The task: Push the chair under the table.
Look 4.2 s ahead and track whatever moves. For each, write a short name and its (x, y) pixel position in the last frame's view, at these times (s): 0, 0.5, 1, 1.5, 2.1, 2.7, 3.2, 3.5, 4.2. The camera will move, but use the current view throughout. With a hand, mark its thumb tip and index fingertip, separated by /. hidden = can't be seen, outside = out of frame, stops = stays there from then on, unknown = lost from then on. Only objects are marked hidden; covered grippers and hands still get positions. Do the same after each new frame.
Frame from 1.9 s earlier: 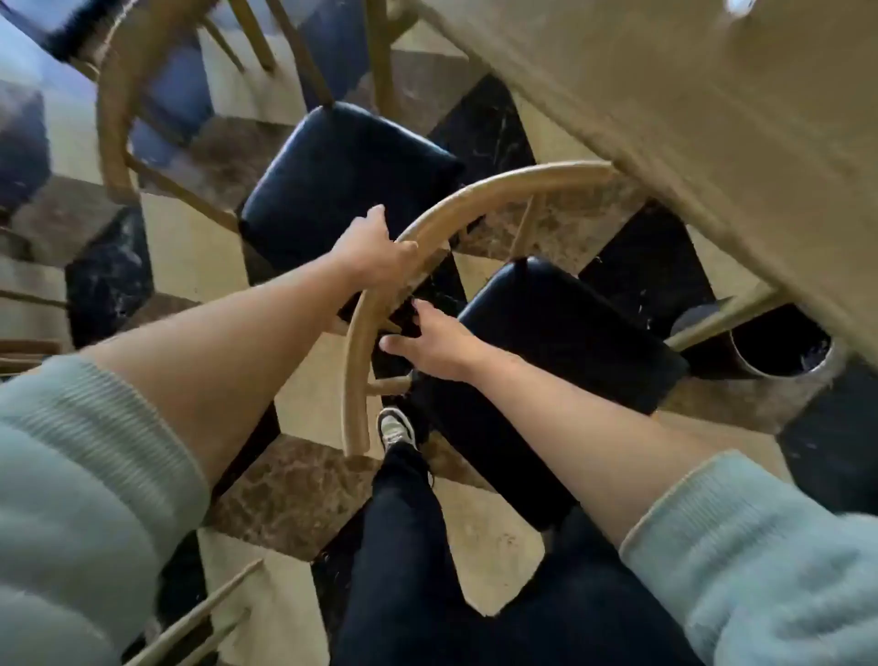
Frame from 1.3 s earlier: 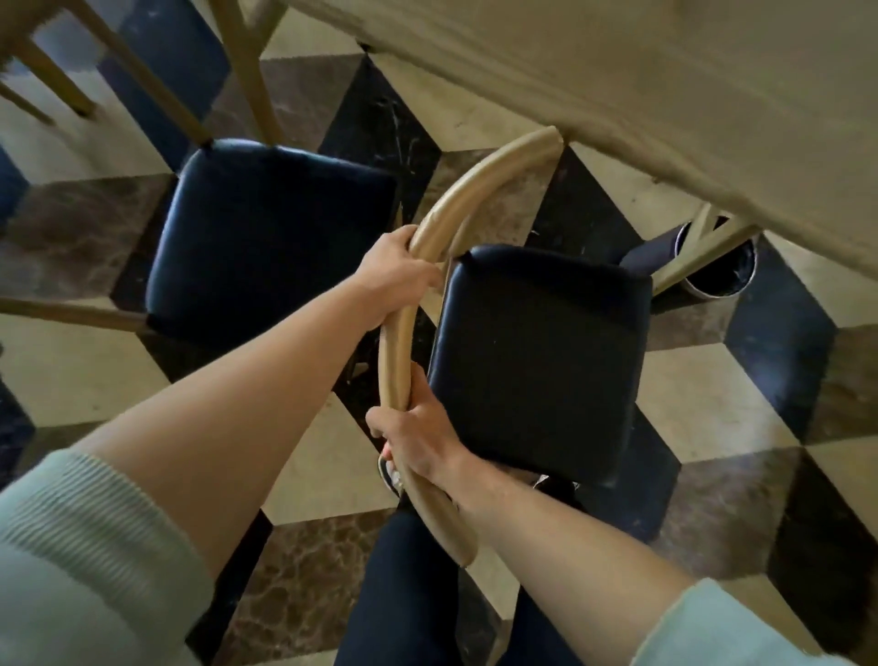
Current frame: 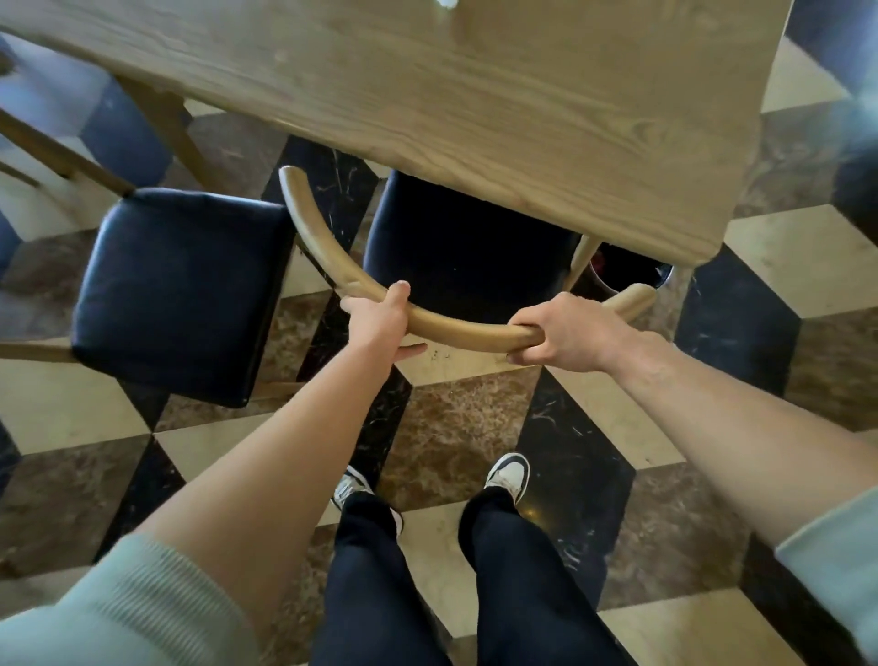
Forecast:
wooden chair with black seat: (460, 261) (461, 240) (461, 240) (461, 240) (461, 240) (461, 240) (461, 240) (461, 240) hidden
wooden chair with black seat: (171, 288) (171, 288) (171, 288) (149, 278) (103, 256) (101, 162) (82, 120) outside outside
left hand: (404, 285)/(364, 294) (302, 277)/(304, 304) outside outside outside outside (8, 125)/(16, 144) outside outside
right hand: (507, 356)/(509, 341) (416, 318)/(424, 280) (115, 260)/(119, 247) outside outside outside/(2, 210) (100, 205)/(84, 183) outside outside

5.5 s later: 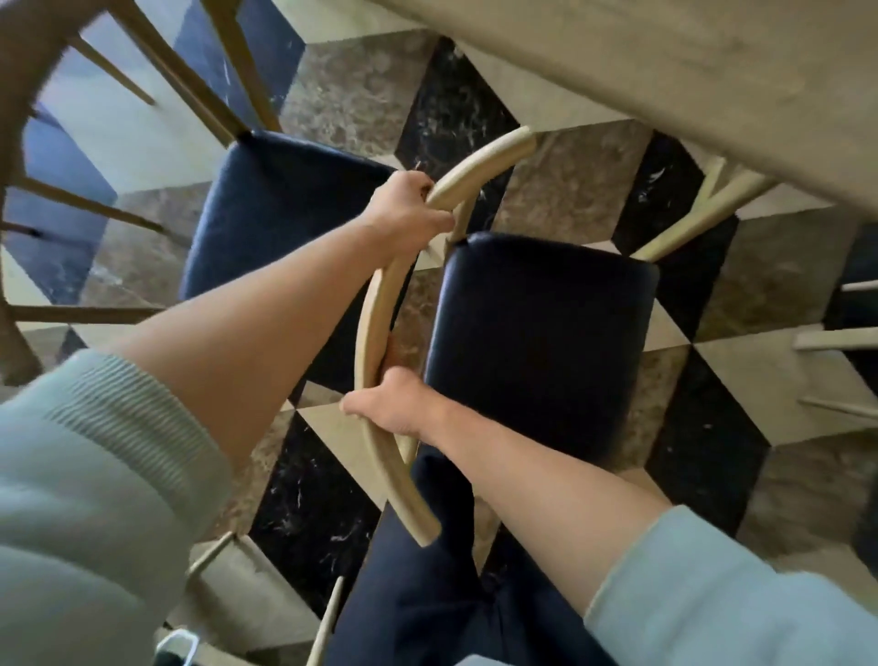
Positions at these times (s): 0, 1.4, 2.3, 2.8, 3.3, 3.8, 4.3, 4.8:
wooden chair with black seat: (514, 343) (520, 235) (557, 217) (581, 214) (580, 189) stops
wooden chair with black seat: (268, 233) (268, 233) (268, 233) (268, 233) (268, 233) (258, 263) (253, 244) (237, 138)
left hand: (451, 223)/(442, 211) (418, 181)/(407, 192) (510, 207)/(485, 211) (552, 206)/(507, 227) (207, 178)/(211, 210) outside outside outside
right hand: (338, 406)/(372, 377) (505, 363)/(461, 322) (656, 338)/(645, 317) (648, 332)/(629, 312) (389, 129)/(388, 113) (28, 149)/(46, 149) outside (25, 238)/(23, 207)

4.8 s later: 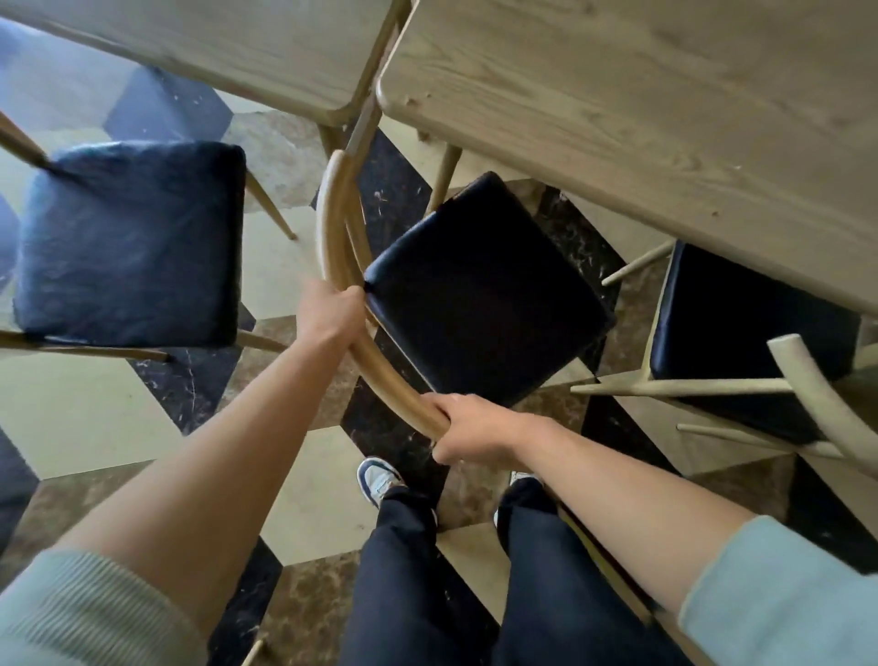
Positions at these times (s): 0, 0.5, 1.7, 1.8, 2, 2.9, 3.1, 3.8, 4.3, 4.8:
wooden chair with black seat: (466, 302) (549, 268) (378, 188) (378, 188) (378, 188) (378, 188) (378, 188) (378, 188) (378, 188) hidden
wooden chair with black seat: (126, 244) (126, 244) (126, 244) (126, 244) (126, 244) (141, 217) (151, 170) (240, 194) (251, 213) (251, 213)
left hand: (352, 293)/(352, 303) (512, 271)/(486, 286) outside outside outside outside outside outside outside outside
right hand: (441, 456)/(410, 417) (641, 356)/(624, 351) outside outside outside outside outside (48, 211)/(66, 196) outside outside

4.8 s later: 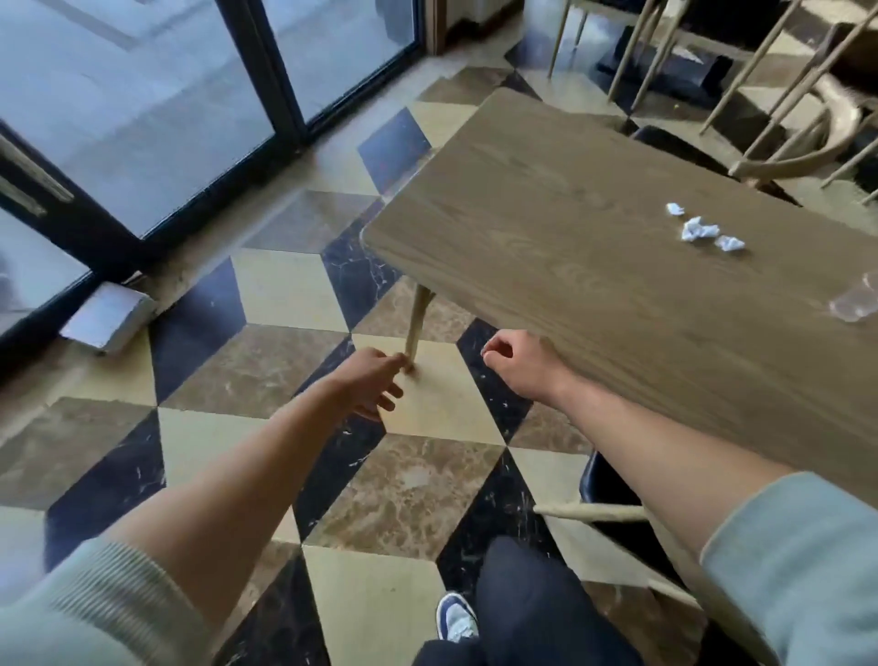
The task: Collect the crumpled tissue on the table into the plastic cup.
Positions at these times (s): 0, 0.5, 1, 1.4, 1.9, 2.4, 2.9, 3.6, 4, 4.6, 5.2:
wooden chair with black seat: (741, 158) (741, 158) (741, 158) (741, 158) (741, 158) (741, 158) (741, 158) (720, 150) (703, 164) (710, 175) (653, 169)
left hand: (407, 357)/(403, 379) (286, 128)/(287, 144) outside/(302, 15) outside outside outside outside/(869, 50) (850, 124)/(837, 142) (788, 168)/(785, 186) (816, 169)/(814, 186) (753, 125)/(762, 135)
right hand: (489, 356)/(484, 361) (353, 150)/(349, 154) (370, 49)/(370, 60) (477, 20)/(474, 28) (606, 2)/(604, 4) (743, 12)/(735, 22) (865, 60)/(854, 63) (863, 118)/(825, 143) (848, 131)/(830, 135) (835, 107)/(826, 122) (707, 72)/(709, 84)

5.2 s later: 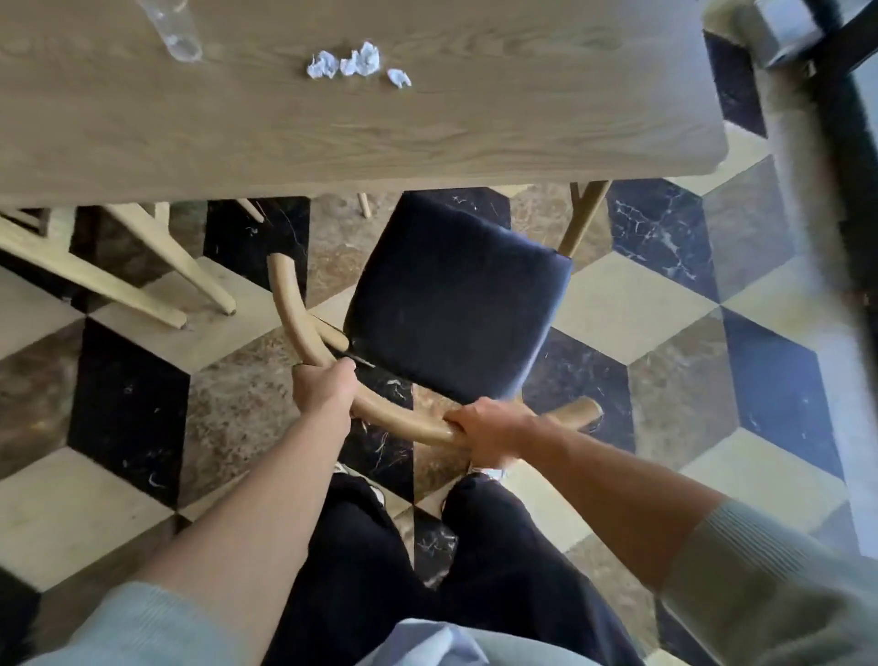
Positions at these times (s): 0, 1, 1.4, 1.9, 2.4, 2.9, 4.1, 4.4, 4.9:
wooden chair with black seat: (446, 316) (498, 260) (460, 279) (460, 279) (460, 279) (460, 279) hidden hidden hidden
clear plastic cup: (173, 27) (173, 27) (173, 27) (173, 27) (190, 21) (53, 40) outside outside outside
bunch of crumpled white tissues: (357, 63) (357, 63) (357, 63) (357, 63) (264, 55) (40, 24) outside outside outside
left hand: (351, 365)/(330, 369) (432, 266)/(422, 265) (347, 221)/(356, 262) (193, 121)/(170, 127) (215, 41)/(181, 8) (79, 42)/(58, 39) outside outside outside
right hand: (473, 450)/(456, 438) (608, 303)/(585, 301) (505, 258)/(474, 247) (375, 100)/(413, 88) (247, 49)/(243, 42) (22, 18)/(34, 34) outside outside outside

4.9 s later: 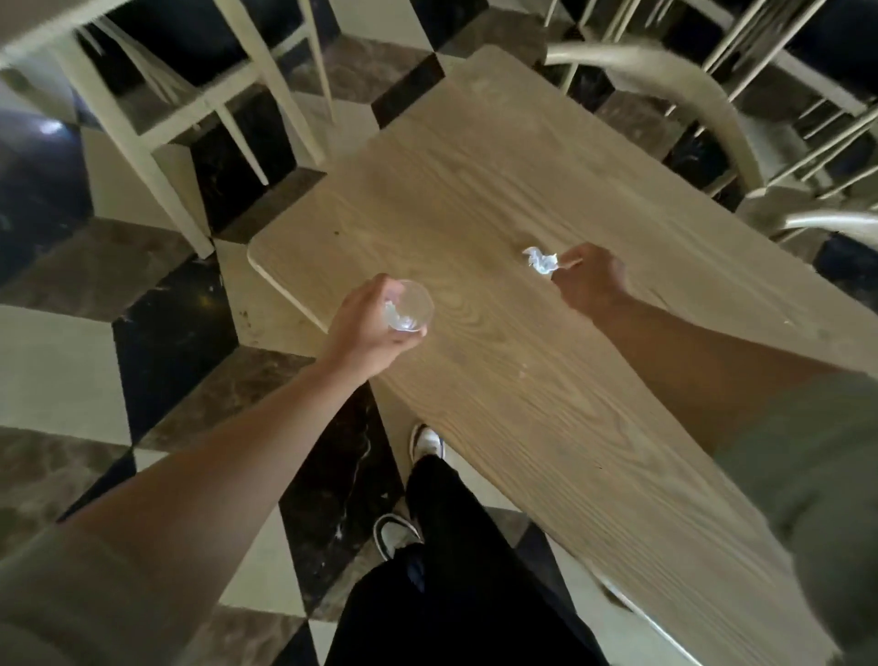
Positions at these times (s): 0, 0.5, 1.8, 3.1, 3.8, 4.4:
clear plastic cup: (405, 309) (267, 164) outside outside outside outside
bunch of crumpled white tissues: (401, 319) (271, 183) hidden outside hidden hidden
crumpled white tissue: (542, 261) (274, 147) hidden hidden hidden hidden
left hand: (423, 329)/(398, 291) (293, 183)/(273, 156) outside outside outside outside
right hand: (554, 272)/(557, 268) (259, 149)/(255, 139) outside outside outside outside

